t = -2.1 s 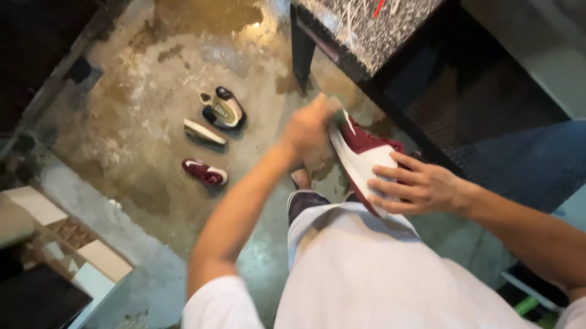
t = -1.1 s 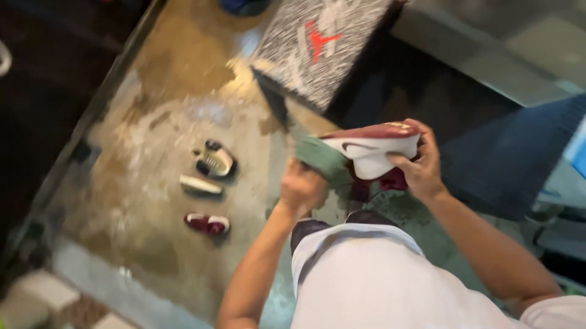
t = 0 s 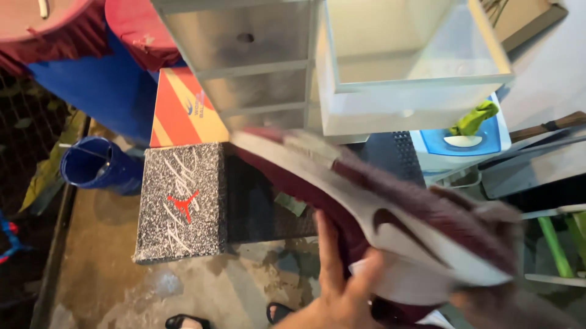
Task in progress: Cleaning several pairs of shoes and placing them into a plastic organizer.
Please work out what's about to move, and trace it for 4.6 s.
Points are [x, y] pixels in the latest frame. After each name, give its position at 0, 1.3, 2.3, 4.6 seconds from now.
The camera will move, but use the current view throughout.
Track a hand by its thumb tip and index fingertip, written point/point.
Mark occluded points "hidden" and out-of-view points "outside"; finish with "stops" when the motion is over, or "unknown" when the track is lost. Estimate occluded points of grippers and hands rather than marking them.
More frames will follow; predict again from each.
maroon and white sneaker: [380, 224] [425, 28] [413, 30] hidden
translucent plastic drawer: [412, 64] [402, 69] [399, 64] hidden
left hand: [427, 311]/[384, 252] [400, 65]/outside [391, 82]/[387, 59] outside
right hand: [456, 298]/[468, 214] [441, 73]/[461, 59] [449, 92]/[478, 77] outside/[244, 321]

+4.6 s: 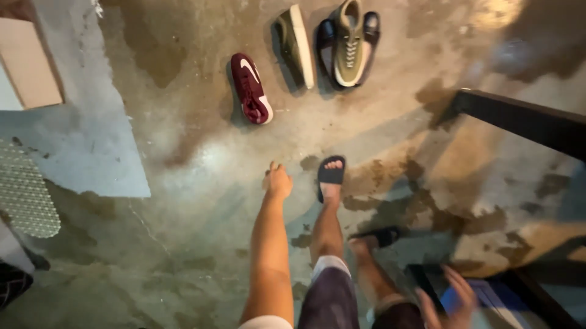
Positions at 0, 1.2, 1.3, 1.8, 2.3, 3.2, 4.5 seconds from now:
maroon and white sneaker: [250, 89] [385, 201] [423, 236] outside outside outside outside
left hand: [290, 179]/[282, 170] [397, 243]/[384, 234] [415, 281]/[403, 264] outside outside outside outside
right hand: [410, 313]/[432, 294] [406, 220]/[399, 207] [443, 261]/[438, 237] outside outside outside outside

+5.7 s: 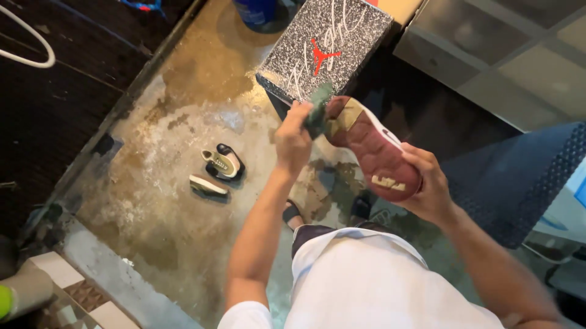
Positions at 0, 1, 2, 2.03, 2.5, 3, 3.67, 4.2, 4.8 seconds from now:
maroon and white sneaker: [374, 149] [369, 165] [346, 154] [349, 155] [352, 169] [368, 161] [393, 171] [401, 178] [410, 170]
green scouring pad: [319, 110] [323, 128] [400, 172] [407, 193] [291, 131] [306, 112] [350, 109] [393, 138] [404, 139]
left hand: [309, 124]/[321, 112] [307, 138]/[312, 125] [377, 192]/[389, 180] [374, 192]/[387, 181] [298, 141]/[304, 132] [299, 121]/[297, 108] [347, 146]/[362, 133] [376, 170]/[400, 158] [392, 155]/[405, 146]
right hand: [382, 191]/[405, 156] [385, 206]/[400, 164] [386, 204]/[383, 170] [385, 202]/[387, 167] [376, 213]/[380, 166] [383, 206]/[395, 157] [396, 214]/[416, 184] [401, 223]/[424, 189] [403, 203]/[434, 166]

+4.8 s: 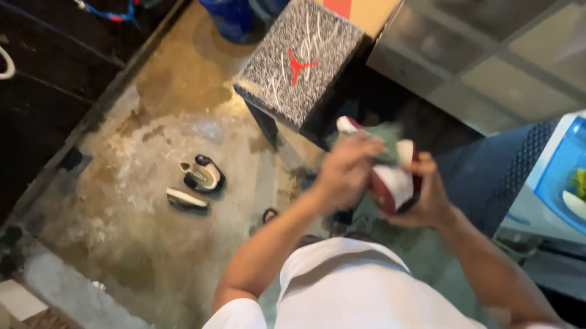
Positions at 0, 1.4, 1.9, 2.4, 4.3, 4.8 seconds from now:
maroon and white sneaker: [385, 174] [390, 142] [402, 152] [424, 174] outside outside
green scouring pad: [377, 144] [339, 172] [387, 135] [378, 113] [381, 139] [381, 139]
left hand: [367, 160]/[379, 151] [345, 150]/[357, 157] [376, 154]/[386, 134] [377, 118]/[372, 121] [491, 97]/outside unknown
right hand: [380, 206]/[406, 169] [401, 169]/[428, 121] [383, 165]/[401, 126] [414, 199]/[445, 160] outside outside

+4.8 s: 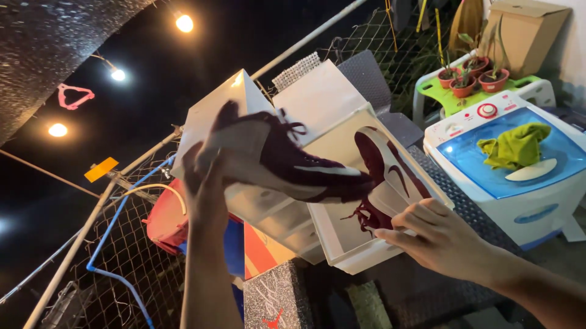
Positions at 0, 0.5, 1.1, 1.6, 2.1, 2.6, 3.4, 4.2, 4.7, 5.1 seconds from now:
maroon and white sneaker: [279, 160] [319, 168] [343, 198] [334, 197] [334, 197] [334, 197] hidden hidden hidden hidden
translucent plastic drawer: [371, 194] [368, 189] [367, 190] [363, 188] [354, 173] [338, 153] [323, 156] hidden hidden hidden
left hand: [222, 153]/[209, 140] [289, 124]/[287, 119] [333, 151]/[321, 141] [335, 270]/[322, 263] [355, 228]/[323, 227] [333, 182]/[304, 176] [312, 191]/[277, 191] outside outside outside
right hand: [396, 241]/[378, 230] [405, 245]/[385, 229] [400, 247]/[377, 227] [393, 235]/[426, 188] [373, 195]/[405, 144] [375, 139]/[378, 107] [369, 142]/[370, 124] [328, 317]/[318, 289] outside outside

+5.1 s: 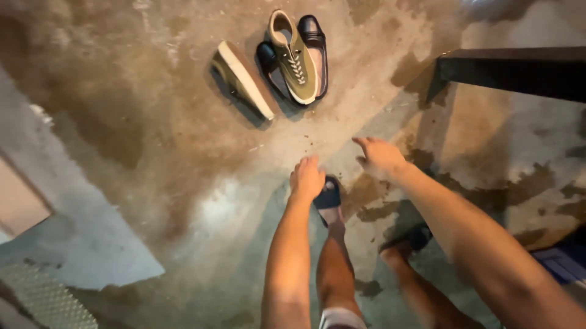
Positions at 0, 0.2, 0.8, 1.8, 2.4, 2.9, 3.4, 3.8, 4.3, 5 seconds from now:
olive lace-up sneaker: [292, 58] [292, 58] [299, 81] [362, 181] outside outside outside outside outside outside
left hand: [323, 169]/[313, 156] [313, 114]/[296, 113] [300, 95]/[290, 95] [331, 159]/[330, 154] outside outside outside outside unknown
right hand: [358, 160]/[355, 138] [343, 127]/[338, 106] [321, 117]/[321, 96] [393, 214]/[401, 202] outside outside outside outside outside outside

